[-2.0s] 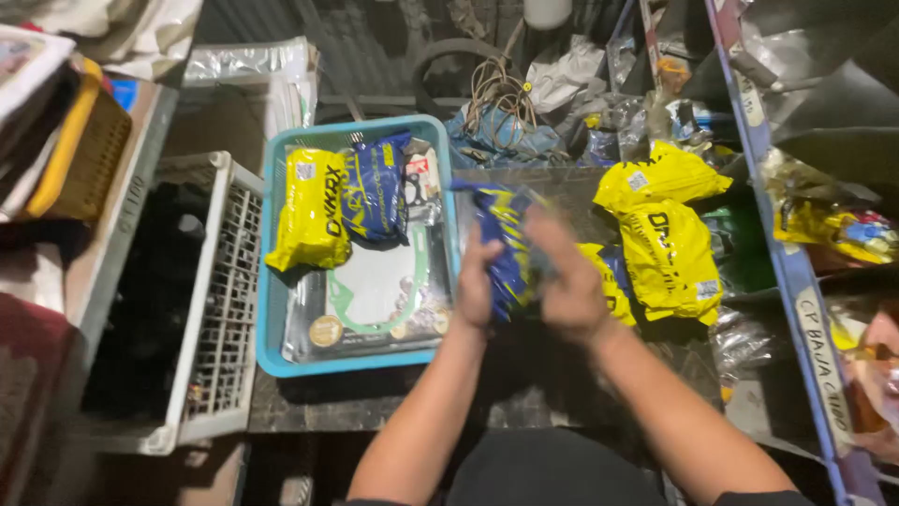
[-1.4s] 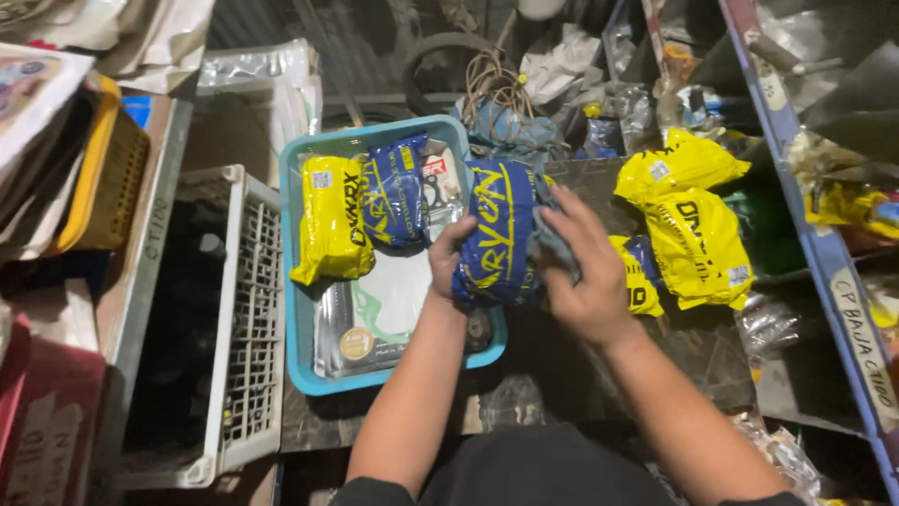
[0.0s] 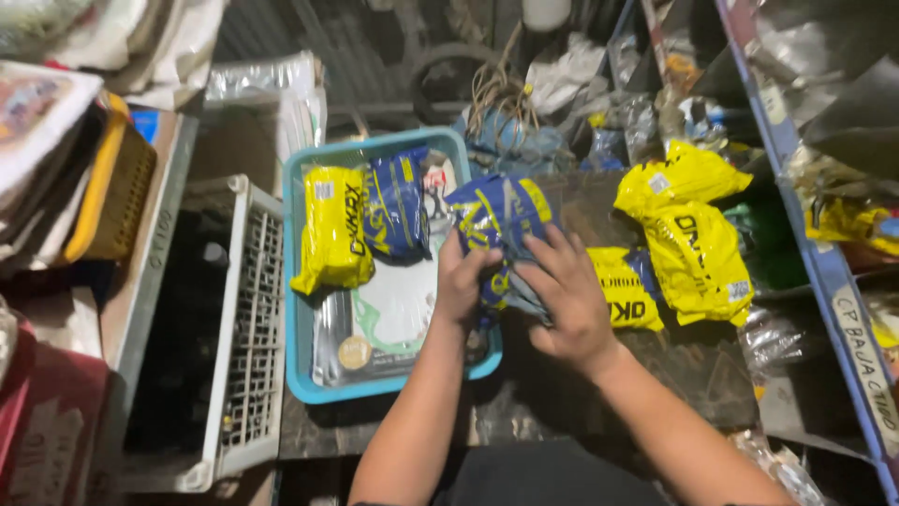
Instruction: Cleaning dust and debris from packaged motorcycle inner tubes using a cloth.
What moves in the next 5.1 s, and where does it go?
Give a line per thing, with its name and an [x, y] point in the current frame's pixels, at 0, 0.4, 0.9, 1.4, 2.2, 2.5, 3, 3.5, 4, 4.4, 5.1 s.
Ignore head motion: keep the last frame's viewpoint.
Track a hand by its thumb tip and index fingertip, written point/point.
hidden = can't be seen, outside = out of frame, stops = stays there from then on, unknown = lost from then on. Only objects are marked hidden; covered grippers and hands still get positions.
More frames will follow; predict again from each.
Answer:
blue KRYON inner tube packet: [499, 236] [492, 228] [516, 233] [545, 235] [501, 272] [504, 280] [547, 275] [555, 264] [484, 262] [482, 262] [585, 276]
grey cleaning cloth: [528, 281] [504, 285] [574, 232] [589, 283] [482, 275] [496, 249] [555, 254] [571, 322] [510, 291] [471, 255] [623, 244]
left hand: [496, 252]/[488, 235] [503, 235]/[494, 227] [491, 238]/[500, 221] [554, 264]/[475, 218] [472, 270]/[496, 257] [455, 264]/[487, 243] [504, 258]/[539, 234] [515, 255]/[547, 231] [446, 255]/[474, 234] [452, 248]/[482, 232] [540, 255]/[575, 238]
right hand: [519, 310]/[514, 262] [501, 333]/[498, 261] [580, 235]/[576, 194] [562, 294]/[586, 254] [507, 301]/[483, 270] [543, 258]/[515, 231] [575, 281]/[555, 247] [580, 350]/[564, 327] [531, 349]/[494, 274] [492, 305]/[481, 249] [651, 279]/[626, 239]

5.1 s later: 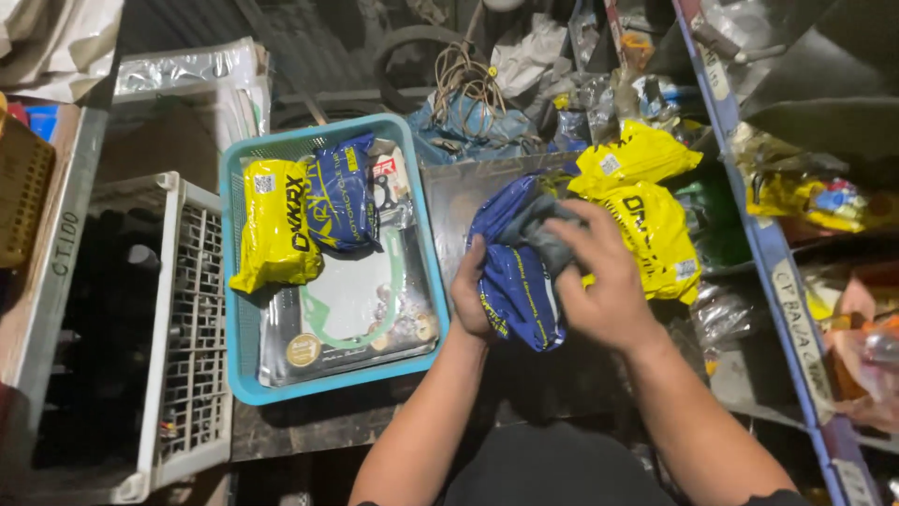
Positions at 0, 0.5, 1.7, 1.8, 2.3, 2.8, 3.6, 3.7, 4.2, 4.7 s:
blue KRYON inner tube packet: [517, 264] [519, 254] [445, 254] [448, 260] [526, 295] [501, 279] [463, 277] [467, 279] [545, 276] [543, 278]
grey cleaning cloth: [541, 232] [550, 294] [412, 263] [418, 314] [550, 260] [544, 326] [508, 260] [513, 267] [611, 242] [579, 212]
left hand: [471, 244]/[508, 226] [464, 239]/[499, 213] [432, 231]/[456, 229] [406, 234]/[440, 231] [494, 256]/[532, 245] [439, 268]/[476, 239] [447, 254]/[438, 233] [453, 258]/[450, 240] [511, 239]/[520, 236] [539, 307]/[555, 257]
right hand: [570, 267]/[541, 226] [587, 319]/[574, 320] [445, 305]/[413, 286] [464, 346]/[436, 340] [561, 306]/[541, 300] [559, 346]/[563, 352] [487, 293]/[493, 281] [497, 298]/[500, 287] [598, 273]/[616, 266] [577, 225]/[573, 210]

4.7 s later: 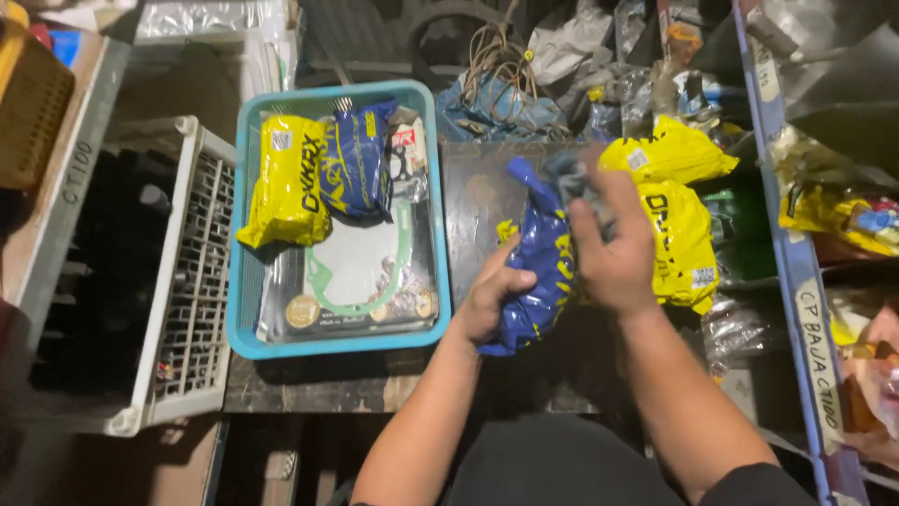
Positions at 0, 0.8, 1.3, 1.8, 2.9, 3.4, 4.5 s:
blue KRYON inner tube packet: [537, 260] [463, 230] [421, 223] [447, 225] [445, 247] [379, 278] [271, 301]
grey cleaning cloth: [579, 190] [470, 165] [419, 268] [472, 264] [481, 265] [412, 227] [323, 252]
left hand: [528, 288]/[551, 241] [439, 225]/[463, 214] [390, 205]/[407, 198] [413, 217]/[437, 199] [397, 248]/[413, 211] [333, 287]/[338, 242] [309, 271]/[279, 240]
right hand: [575, 203]/[573, 189] [468, 216]/[464, 178] [417, 317]/[421, 258] [471, 322]/[457, 268] [460, 299]/[480, 257] [405, 237]/[414, 216] [314, 274]/[326, 233]

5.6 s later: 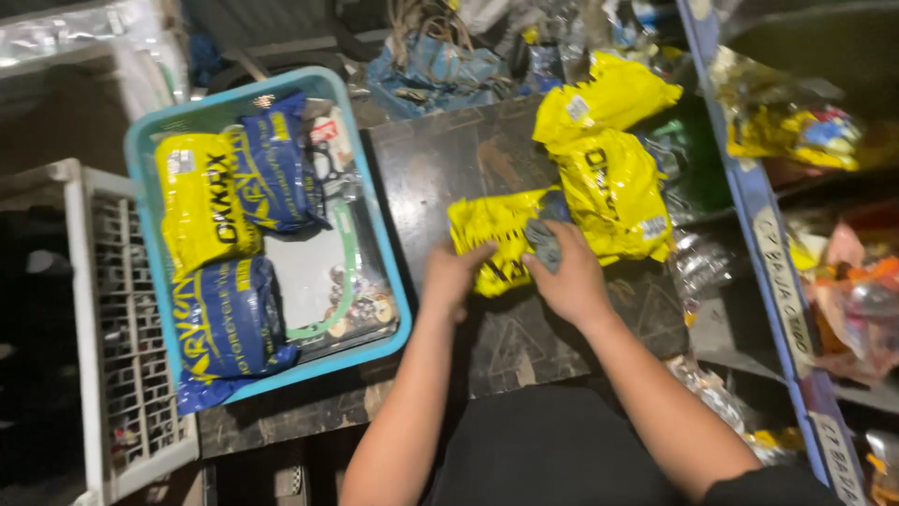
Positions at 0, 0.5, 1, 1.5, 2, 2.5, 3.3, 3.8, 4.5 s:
yellow OKKRX inner tube packet: [506, 239] [467, 227] [464, 211] [493, 239] [447, 203] [447, 245] [438, 230] [444, 232] [392, 223]
grey cleaning cloth: [544, 242] [481, 198] [456, 178] [483, 201] [520, 223] [474, 165] [418, 199] [440, 199] [395, 215]
left hand: [501, 242]/[477, 238] [446, 255]/[429, 215] [436, 277]/[419, 220] [463, 284]/[476, 231] [398, 268]/[354, 250] [392, 271]/[411, 238] [405, 208]/[428, 218] [401, 212]/[412, 197] [308, 200]/[363, 198]
right hand: [524, 260]/[543, 225] [470, 198]/[464, 173] [460, 192]/[447, 176] [497, 215]/[482, 208] [534, 169]/[503, 162] [430, 179]/[447, 169] [434, 210]/[411, 178] [455, 220]/[436, 190] [416, 238]/[402, 218]

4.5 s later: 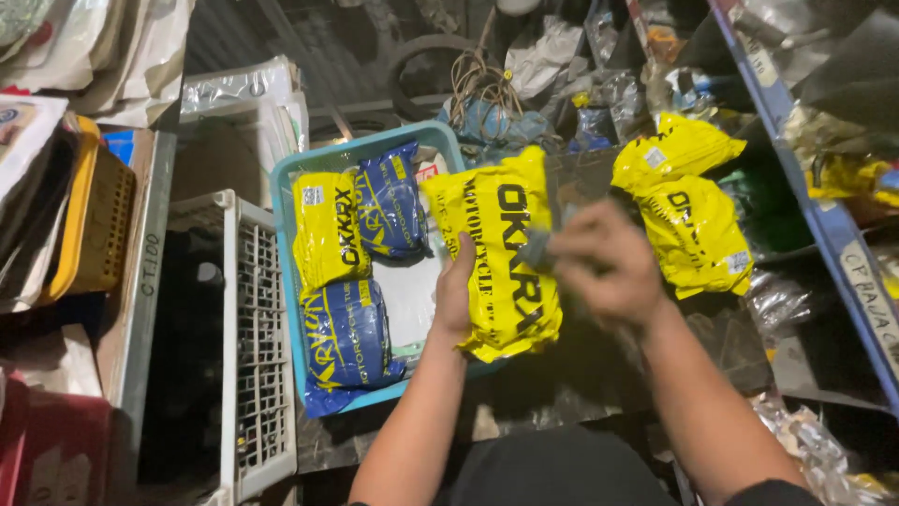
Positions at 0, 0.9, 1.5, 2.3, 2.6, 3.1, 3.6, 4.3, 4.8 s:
yellow OKKRX inner tube packet: [499, 256] [596, 294] [592, 283] [490, 240] [552, 264] [561, 255] [552, 261] [536, 254] [574, 250]
grey cleaning cloth: [539, 246] [639, 292] [667, 346] [529, 335] [611, 315] [585, 299] [587, 303] [543, 304] [627, 294]
left hand: [463, 229]/[502, 230] [570, 274]/[574, 262] [562, 265]/[566, 257] [458, 237]/[462, 213] [546, 258]/[543, 229] [528, 275]/[549, 255] [523, 284]/[545, 257] [524, 287]/[538, 272] [551, 265]/[569, 248]
right hand: [557, 267]/[549, 248] [653, 297]/[648, 291] [676, 364]/[676, 359] [539, 354]/[539, 344] [595, 274]/[604, 255] [598, 357]/[585, 315] [575, 374]/[584, 285] [563, 332]/[529, 267] [638, 312]/[616, 232]

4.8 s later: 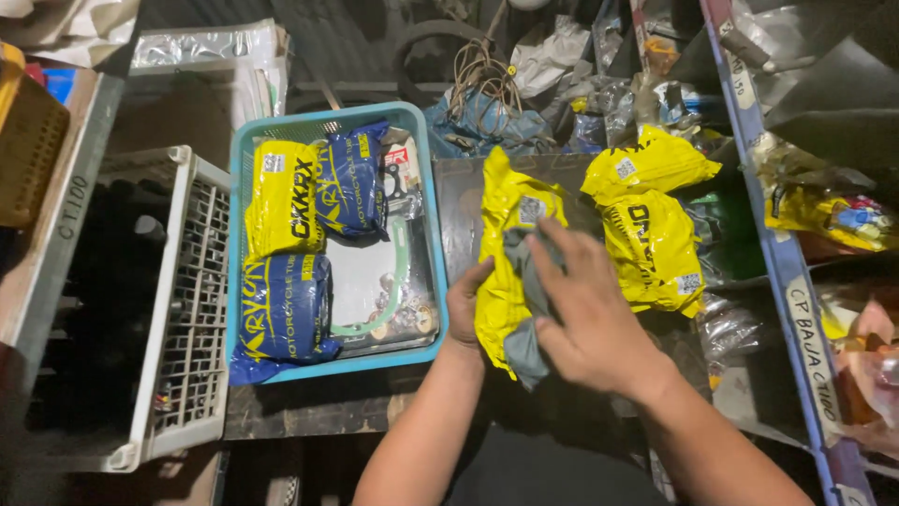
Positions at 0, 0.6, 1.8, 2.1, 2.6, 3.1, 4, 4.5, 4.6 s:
yellow OKKRX inner tube packet: [514, 256] [488, 244] [513, 283] [513, 276] [484, 266] [471, 269] [545, 277] [490, 253] [479, 261]
grey cleaning cloth: [531, 302] [455, 294] [503, 251] [537, 232] [508, 264] [475, 280] [605, 289] [539, 333] [531, 334]
left hand: [490, 267]/[511, 252] [455, 260]/[482, 251] [498, 280]/[520, 255] [491, 275]/[506, 243] [488, 293]/[471, 225] [442, 256]/[460, 241] [535, 281]/[533, 259] [465, 253]/[475, 224] [457, 261]/[469, 234]
right hand: [541, 322]/[528, 240] [474, 328]/[451, 273] [511, 245]/[499, 225] [543, 232]/[538, 210] [509, 259]/[508, 244] [485, 263]/[484, 258] [602, 275]/[609, 279] [533, 336]/[549, 330] [525, 340]/[533, 326]

